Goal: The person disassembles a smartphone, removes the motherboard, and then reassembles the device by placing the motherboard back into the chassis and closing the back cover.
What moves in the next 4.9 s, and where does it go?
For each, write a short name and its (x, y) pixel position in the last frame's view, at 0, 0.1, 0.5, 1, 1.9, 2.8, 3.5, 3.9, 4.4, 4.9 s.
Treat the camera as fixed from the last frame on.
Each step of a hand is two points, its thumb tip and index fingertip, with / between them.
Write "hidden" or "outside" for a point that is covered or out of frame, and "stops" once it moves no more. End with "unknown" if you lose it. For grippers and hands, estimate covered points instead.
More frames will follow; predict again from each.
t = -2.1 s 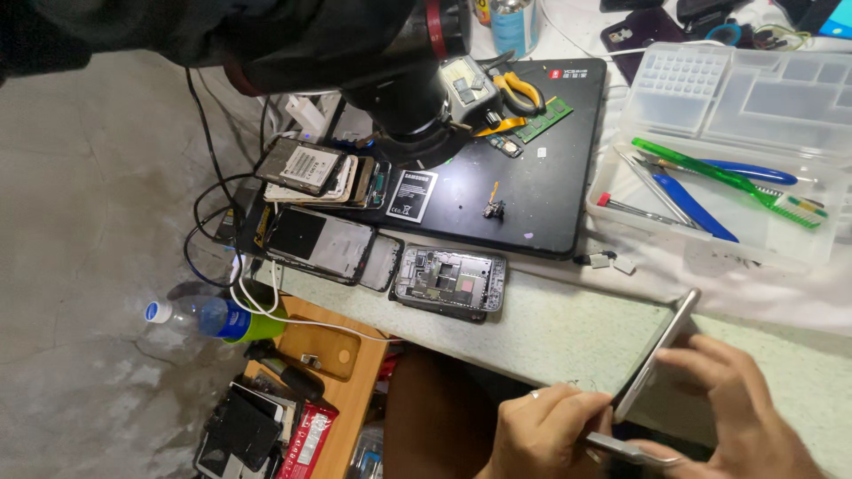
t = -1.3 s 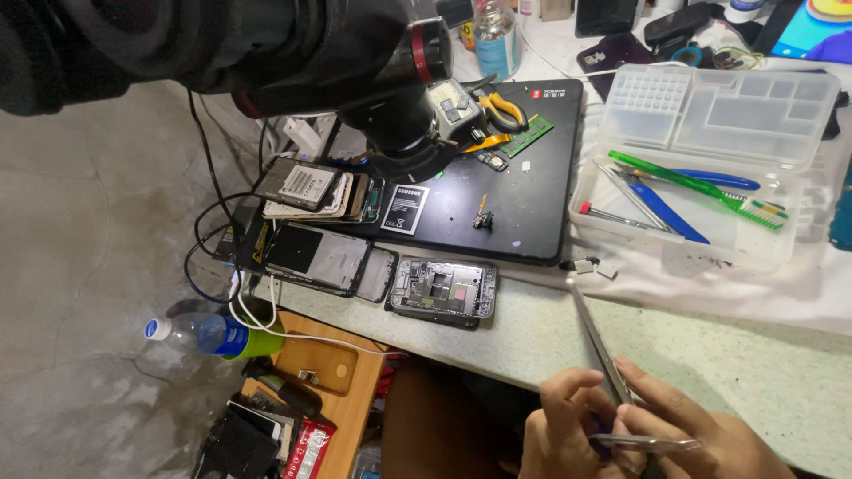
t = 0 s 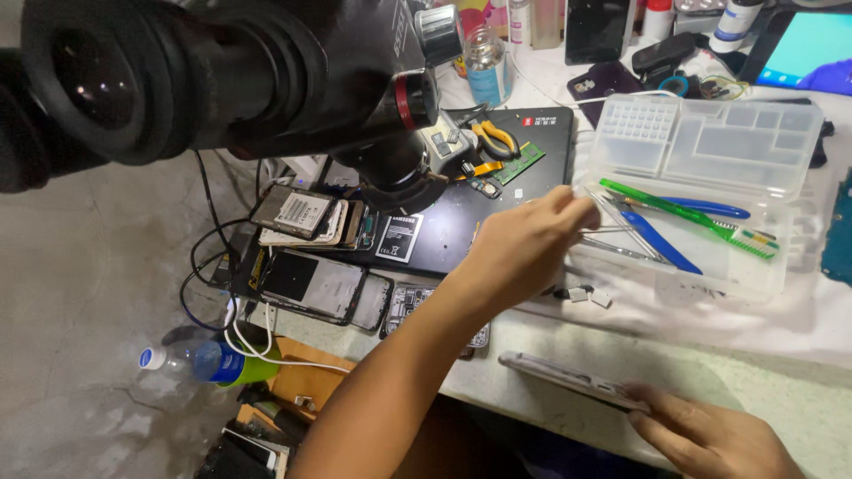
silver smartphone with black screen: (572, 381) (572, 379) (577, 374) (574, 364) (575, 362) (587, 371) (596, 360) (595, 356) (615, 358) (624, 360)
flat metal pry tool: (626, 228) (626, 228) hidden hidden (526, 266) (527, 391) (561, 406) (564, 393) (572, 374) (597, 383)
metal tweezers: (599, 202) (630, 227) (657, 221) stops
left hand: (573, 234)/(589, 223) (597, 228)/(619, 218) (622, 212)/(621, 215) (628, 209)/(615, 209) (530, 302)/(509, 253) (578, 387)/(557, 379) (604, 393)/(581, 393) (612, 379)/(584, 394) (615, 368)/(592, 376) (641, 379)/(610, 375)
right hand: (665, 444)/(642, 420) (663, 436)/(640, 411) (669, 411)/(648, 393) (675, 393)/(646, 376) (660, 397)/(637, 373) (657, 396)/(635, 372) (678, 387)/(660, 368) (685, 386)/(662, 369) (687, 374)/(692, 365) (676, 377)/(680, 366)

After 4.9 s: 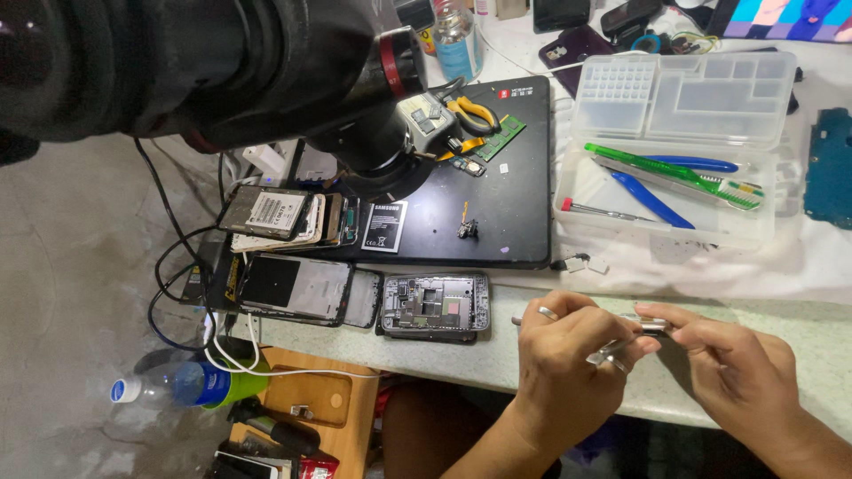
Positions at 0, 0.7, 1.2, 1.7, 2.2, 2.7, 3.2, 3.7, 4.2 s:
silver smartphone with black screen: (634, 323) (621, 319) (616, 322) (608, 329) stops
flat metal pry tool: (612, 350) (590, 351) (602, 377) (598, 368) (604, 363) (605, 367) (608, 363) (597, 361) (623, 350)
left hand: (659, 340)/(627, 340) (631, 340)/(614, 344) (616, 368)/(624, 364) (630, 362)/(608, 367) (627, 358)/(609, 367) (625, 360)/(612, 367) (628, 361)/(600, 375) (630, 358)/(610, 368) (616, 375)/(612, 371)

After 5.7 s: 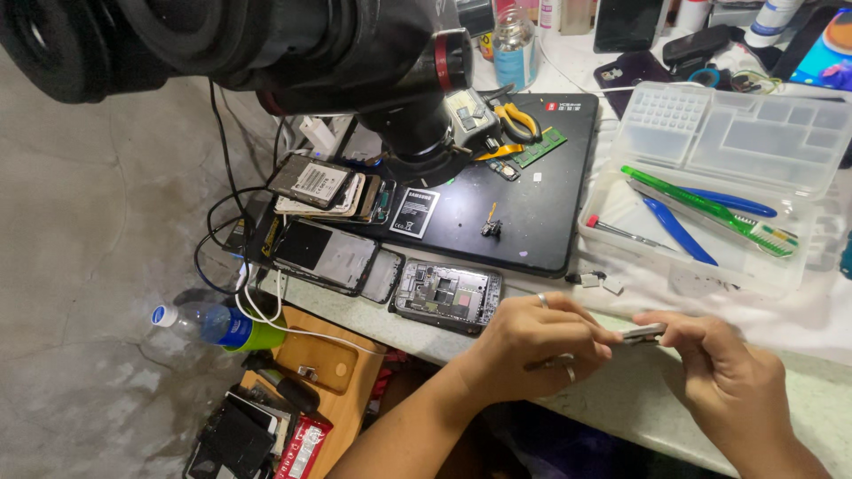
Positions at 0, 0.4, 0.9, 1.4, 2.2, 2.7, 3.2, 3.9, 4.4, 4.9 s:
silver smartphone with black screen: (627, 334) (625, 337) (620, 338) (617, 335) (617, 339) (620, 335) (616, 337) (604, 335) (612, 324) (601, 325)
flat metal pry tool: (566, 359) (582, 354) (603, 348) (626, 341) hidden hidden (591, 356) (572, 353) (595, 320) (590, 305)
left hand: (591, 362)/(595, 357) (598, 376)/(603, 375) (603, 384)/(584, 387) (608, 379)/(580, 382) (603, 388)/(565, 397) (599, 361)/(585, 366) (587, 373)/(580, 370) (587, 356)/(594, 328) (588, 330)/(605, 302) (587, 314)/(590, 281)
right hand: (678, 338)/(673, 335) (682, 334)/(671, 328) (663, 346)/(671, 334) (658, 335)/(665, 328) (661, 336)/(663, 329) (659, 339)/(660, 334) (648, 346)/(661, 342) (633, 331)/(655, 331) (630, 323)/(648, 325) (627, 322)/(646, 321)

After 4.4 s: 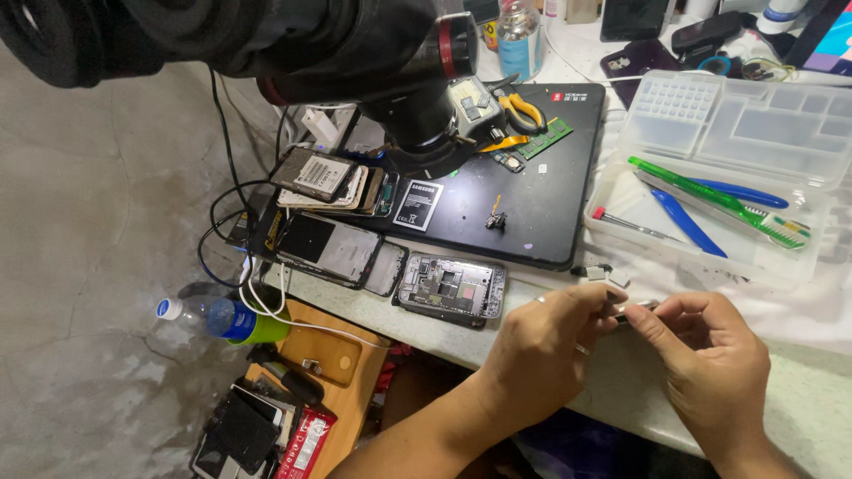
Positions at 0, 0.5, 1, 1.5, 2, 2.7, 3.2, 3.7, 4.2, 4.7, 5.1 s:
silver smartphone with black screen: (620, 313) (610, 314) (585, 329) (587, 326) (595, 322) (598, 329) (599, 319) (602, 315) (607, 295) (589, 285) (558, 294)
flat metal pry tool: (603, 309) (598, 293) (509, 290) (509, 364) (556, 356) (566, 338) (546, 355) (557, 348) (561, 302) (565, 304) hidden
left hand: (596, 319)/(614, 290) (595, 302)/(599, 269) (496, 362)/(525, 320) (551, 369)/(541, 340) (592, 353)/(568, 342) (595, 337)/(573, 335) (583, 344)/(574, 341) (598, 335)/(582, 328) (604, 302)/(588, 298) (602, 307)/(586, 281) (731, 309)/(659, 245)
right hand: (639, 312)/(658, 314) (636, 311)/(655, 310) (638, 315)/(659, 315) (645, 317)/(666, 318) (643, 317)/(666, 318) (647, 331)/(665, 335) (657, 331)/(677, 339) (658, 334)/(675, 339) (626, 332)/(642, 303) (609, 321)/(601, 281) (592, 327)/(590, 278)

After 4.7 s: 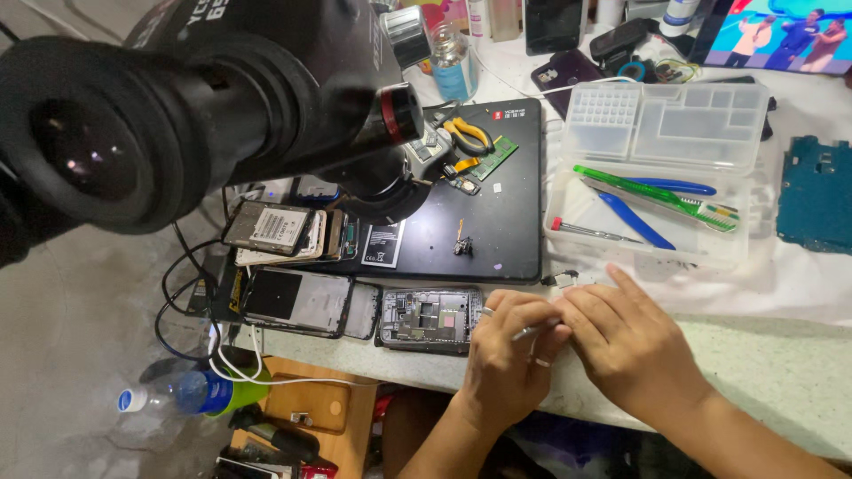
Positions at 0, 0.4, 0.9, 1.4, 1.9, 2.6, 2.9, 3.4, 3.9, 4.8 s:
silver smartphone with black screen: (554, 303) (528, 312) (511, 310) (528, 317) (539, 320) (575, 349) (580, 344) (576, 344) (581, 346) (574, 337)
flat metal pry tool: (535, 329) hidden hidden hidden hidden (460, 342) (483, 366) (522, 346) (548, 360) (551, 305)
left hand: (569, 325)/(550, 304) (676, 311)/(607, 265) (660, 303)/(640, 286) (660, 400)/(645, 311) (611, 420)/(643, 402) (487, 337)/(488, 329) (501, 362)/(496, 352) (549, 347)/(514, 328) (573, 361)/(541, 349) (554, 315)/(530, 263)
right hand: (577, 332)/(563, 297) (564, 338)/(553, 293) (559, 350)/(535, 301) (567, 338)/(554, 292) (563, 300)/(563, 286) (614, 369)/(620, 298) (617, 381)/(622, 310) (627, 336)/(613, 312) (638, 366)/(620, 323) (625, 340)/(602, 327)

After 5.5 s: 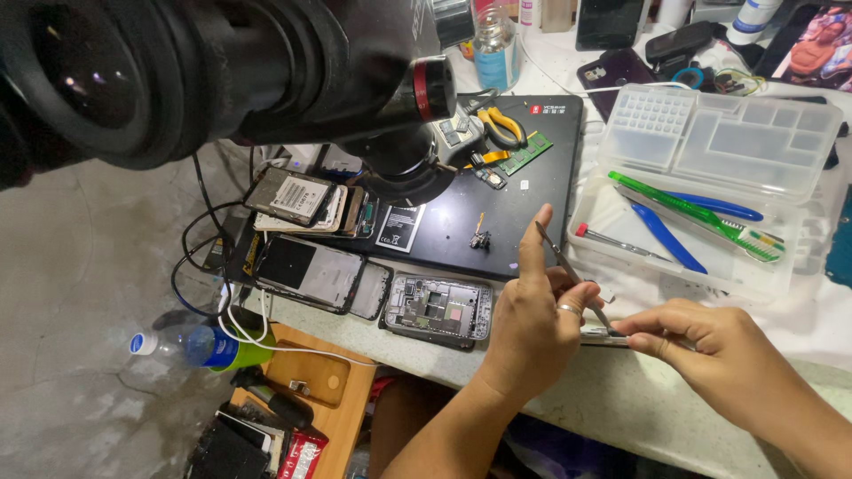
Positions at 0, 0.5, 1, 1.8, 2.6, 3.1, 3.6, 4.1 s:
silver smartphone with black screen: (594, 334) (580, 326) (596, 329) (603, 332) (591, 323) (570, 322) (559, 322) (555, 321)
flat metal pry tool: (574, 275) (556, 299) (562, 337) (572, 313) (568, 336) (551, 329) (534, 322) (518, 315)
left hand: (584, 287)/(541, 210) (570, 303)/(534, 265) (577, 342)/(545, 339) (591, 326)/(573, 301) (563, 336)/(569, 319) (520, 335)/(524, 317) (546, 326)/(536, 313) (531, 316)/(513, 302)
right hand: (632, 343)/(615, 329) (629, 329)/(621, 325) (635, 322)/(623, 316) (625, 329)/(615, 325) (628, 352)/(606, 326) (619, 354)/(597, 326) (601, 357)/(574, 319) (606, 352)/(579, 318)

